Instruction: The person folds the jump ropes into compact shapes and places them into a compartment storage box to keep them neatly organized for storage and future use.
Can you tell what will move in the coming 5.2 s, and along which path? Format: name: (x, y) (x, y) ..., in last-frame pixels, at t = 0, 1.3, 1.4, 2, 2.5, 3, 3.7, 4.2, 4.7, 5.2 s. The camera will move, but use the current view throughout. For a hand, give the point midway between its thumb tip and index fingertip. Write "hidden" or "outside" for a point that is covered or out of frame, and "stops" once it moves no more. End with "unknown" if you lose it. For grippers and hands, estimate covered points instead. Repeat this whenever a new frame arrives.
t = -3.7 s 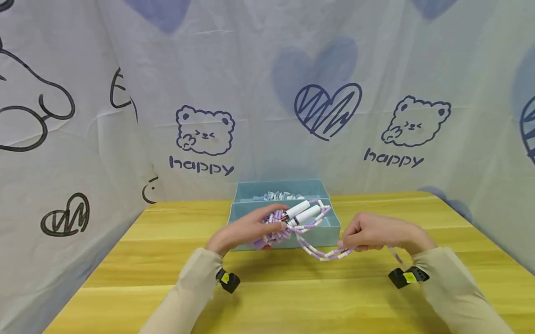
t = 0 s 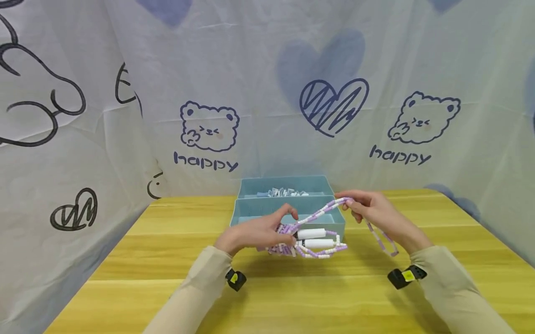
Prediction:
purple and white beaded jump rope: (291, 240) (289, 222) (291, 223) (293, 219) (292, 224) (288, 233) (290, 238) (293, 233) (289, 214) (291, 208)
left hand: (294, 227) (296, 215) (298, 215) (299, 213) (300, 219) (298, 227) (300, 229) (303, 225) (293, 201) (294, 200)
right hand: (335, 198) (322, 247) (319, 250) (311, 247) (305, 217) (299, 220) (319, 204) (330, 196) (319, 199) (318, 199)

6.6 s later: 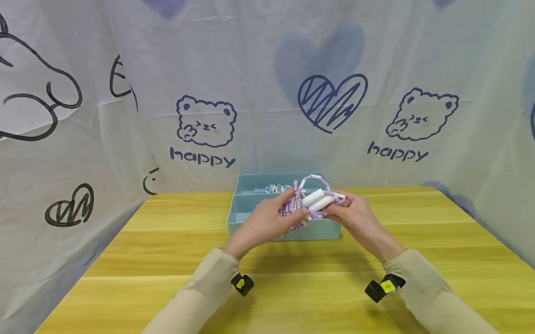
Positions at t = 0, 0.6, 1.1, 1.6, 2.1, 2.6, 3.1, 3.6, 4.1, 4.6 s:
purple and white beaded jump rope: (296, 208) (299, 213) (295, 207) (292, 210) (291, 204) (285, 207) (288, 204) (293, 202) (295, 198) (298, 197)
left hand: (300, 198) (302, 203) (299, 200) (296, 199) (296, 199) (286, 191) (285, 187) (291, 187) (298, 195) (298, 196)
right hand: (317, 200) (317, 207) (316, 207) (317, 201) (317, 203) (311, 206) (291, 219) (294, 215) (295, 215) (303, 206)

